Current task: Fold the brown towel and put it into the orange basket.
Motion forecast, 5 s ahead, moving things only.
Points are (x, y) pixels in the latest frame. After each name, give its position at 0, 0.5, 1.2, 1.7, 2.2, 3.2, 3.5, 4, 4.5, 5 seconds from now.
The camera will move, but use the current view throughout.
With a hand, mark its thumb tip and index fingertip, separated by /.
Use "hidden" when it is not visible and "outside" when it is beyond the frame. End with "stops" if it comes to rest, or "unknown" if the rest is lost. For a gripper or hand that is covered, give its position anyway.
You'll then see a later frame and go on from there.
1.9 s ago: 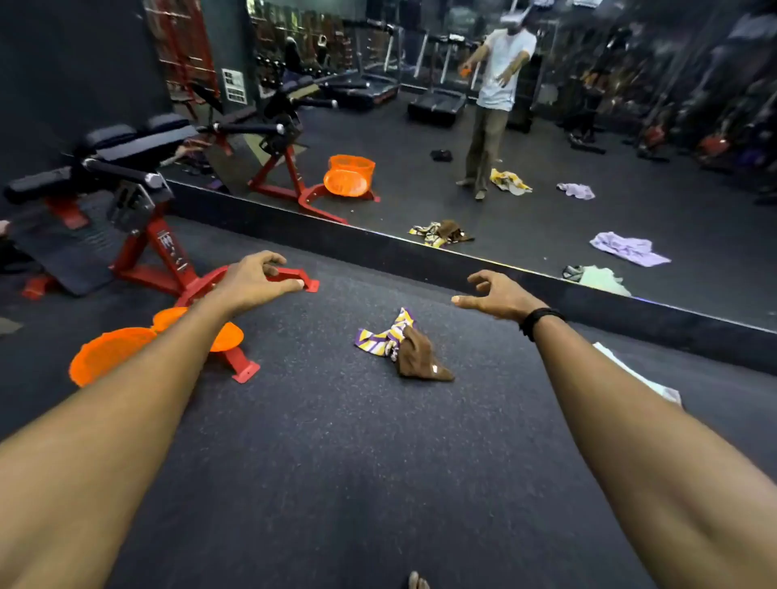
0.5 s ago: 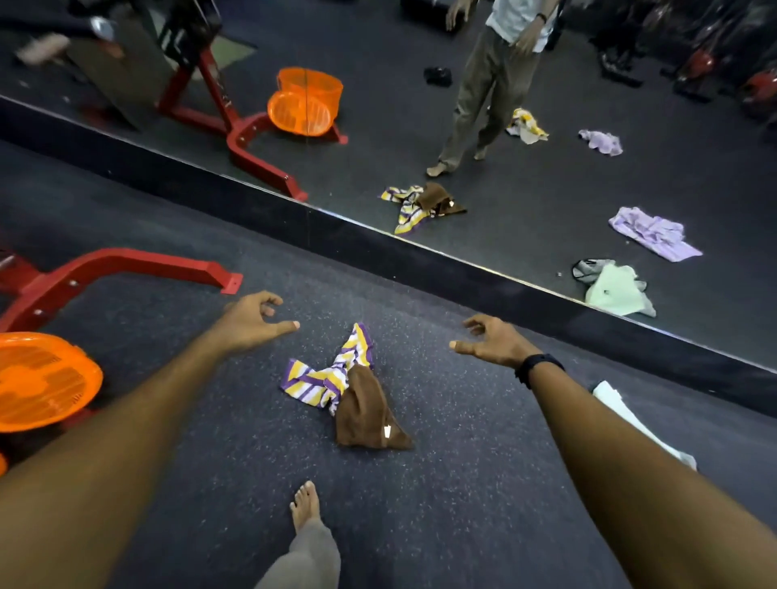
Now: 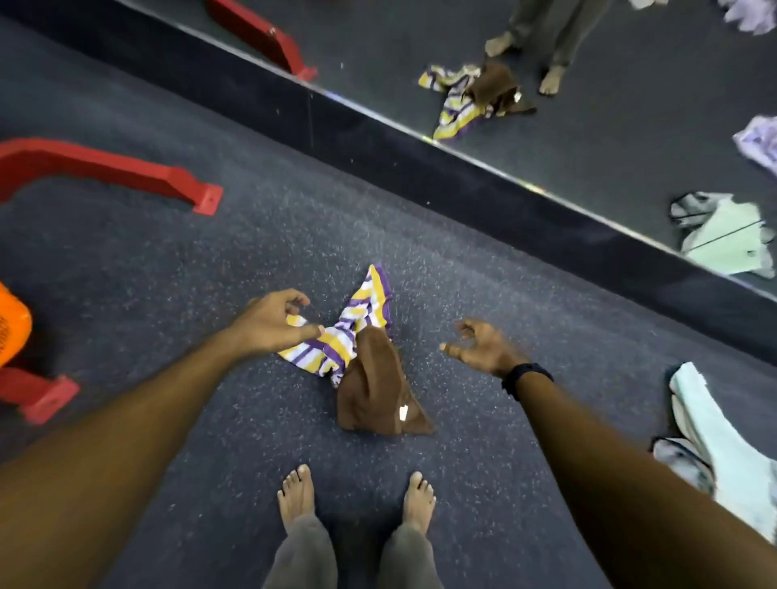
brown towel: (378, 389) (373, 386) (380, 374) (431, 114) hidden hidden hidden hidden hidden hidden
left hand: (331, 335)/(312, 312) (336, 372)/(325, 360) (316, 326)/(306, 311) outside unknown
right hand: (436, 350)/(453, 333) (387, 377)/(402, 366) (398, 308)/(393, 304) outside unknown

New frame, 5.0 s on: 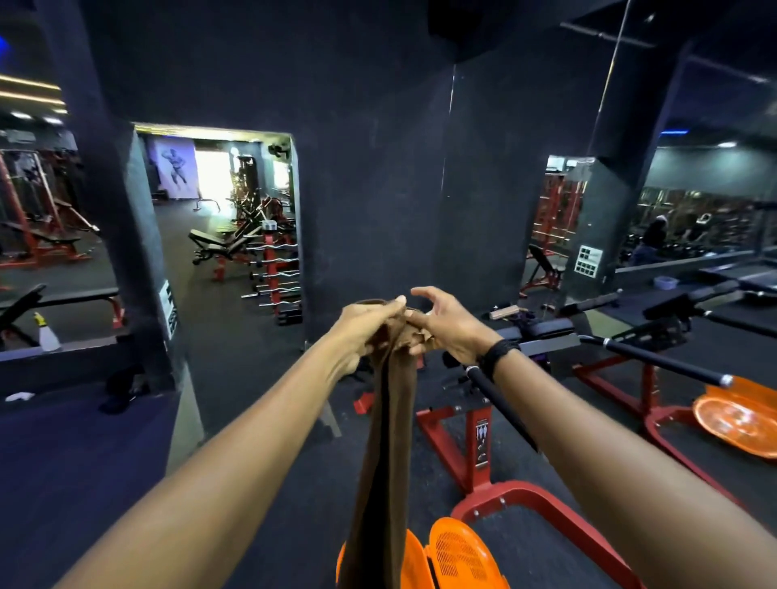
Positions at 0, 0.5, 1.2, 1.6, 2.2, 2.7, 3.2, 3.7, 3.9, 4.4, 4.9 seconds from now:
brown towel: (384, 449) (443, 459) (417, 424) (417, 423) (457, 410) (453, 442) (445, 421) (431, 407) (418, 436) (414, 401) (414, 384)
left hand: (408, 305)/(412, 318) (452, 346)/(449, 325) (381, 300)/(386, 300) (369, 311)/(364, 303) (416, 294)/(407, 281) (411, 330)/(416, 337) (410, 359)/(411, 356) (397, 328)/(395, 322) (372, 331)/(371, 330) (357, 315)/(362, 312) (355, 309)/(355, 298)
right hand: (407, 314)/(413, 294) (448, 320)/(450, 313) (488, 351)/(495, 357) (488, 320)/(492, 308) (530, 282)/(532, 276) (510, 334)/(503, 348) (501, 363)/(492, 360) (488, 332)/(478, 331) (480, 344)/(478, 346) (471, 322)/(464, 321) (464, 308)/(461, 300)

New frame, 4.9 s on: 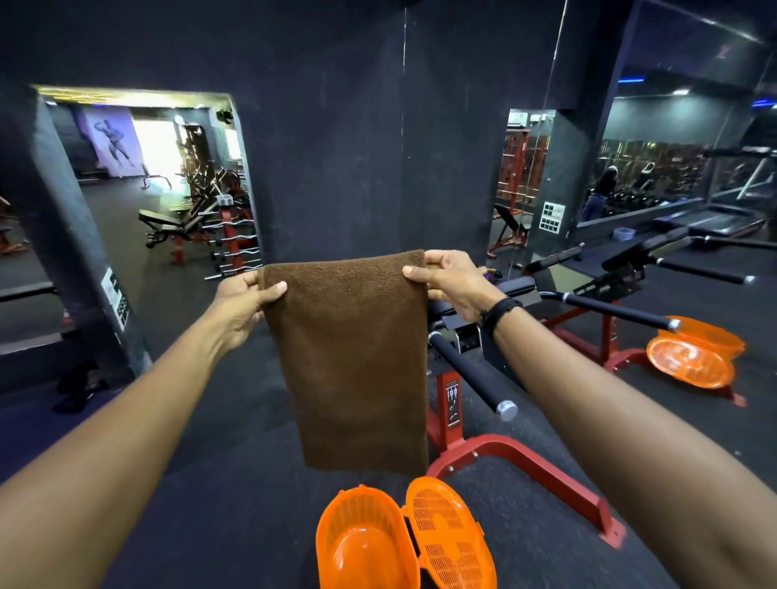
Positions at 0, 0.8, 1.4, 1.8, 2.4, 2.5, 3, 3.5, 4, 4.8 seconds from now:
brown towel: (356, 362) (360, 372) (366, 331) (364, 374) (378, 370) (377, 378) (374, 348) (363, 364) (374, 377) (380, 518)
left hand: (285, 286)/(283, 274) (296, 275)/(284, 274) (325, 334)/(322, 333) (308, 330)/(305, 312) (322, 344)/(313, 309) (321, 342)/(314, 320) (332, 330)/(325, 312) (305, 326)/(307, 325) (308, 358)/(301, 358) (313, 475)/(311, 471)
right hand: (404, 275)/(402, 267) (426, 281)/(443, 278) (418, 326)/(416, 329) (422, 318)/(418, 305) (426, 332)/(434, 276) (425, 331)/(427, 291) (422, 328)/(421, 304) (410, 334)/(409, 325) (404, 344)/(400, 332) (377, 495)/(382, 486)

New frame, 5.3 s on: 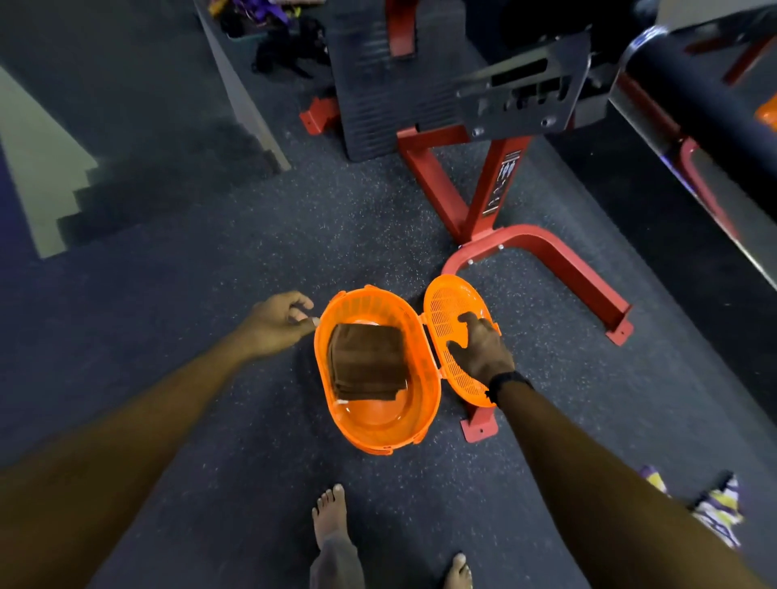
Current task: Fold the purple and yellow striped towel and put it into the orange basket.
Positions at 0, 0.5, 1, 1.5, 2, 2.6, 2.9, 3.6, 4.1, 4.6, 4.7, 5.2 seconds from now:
purple and yellow striped towel: (714, 510) (714, 510) (714, 510) (714, 510) (714, 510) (714, 510) (714, 510) (714, 510) (714, 510) (744, 538) (775, 549) outside
left hand: (321, 318)/(315, 303) (377, 133)/(354, 80) unknown
right hand: (449, 342)/(461, 315) (517, 161)/(542, 106) unknown

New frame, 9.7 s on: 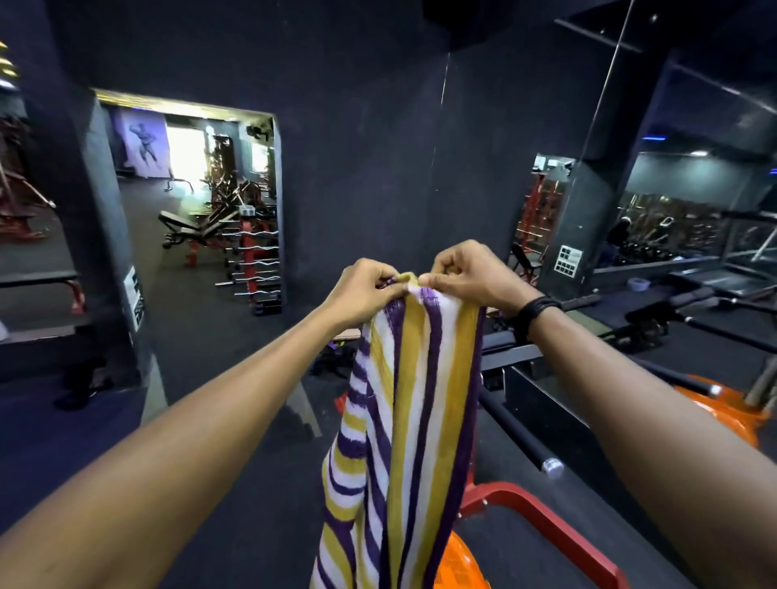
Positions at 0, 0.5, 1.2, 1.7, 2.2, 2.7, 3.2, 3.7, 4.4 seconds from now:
purple and yellow striped towel: (404, 431) (409, 431) (397, 425) (407, 416) (380, 439) (387, 445) (392, 444) (365, 400) (397, 455)
left hand: (405, 286)/(394, 299) (393, 301)/(385, 308) (383, 309)/(386, 309) (345, 323)/(345, 329) (402, 322)/(401, 317) (408, 310)/(412, 309) (397, 307)/(406, 303) (292, 252)/(298, 248) (326, 313)/(320, 325)
right hand: (419, 278)/(440, 289) (430, 276)/(445, 287) (430, 290)/(451, 300) (465, 280)/(481, 287) (418, 318)/(416, 319) (412, 323)/(417, 322) (403, 318)/(417, 335) (471, 318)/(491, 331) (484, 348)/(496, 346)

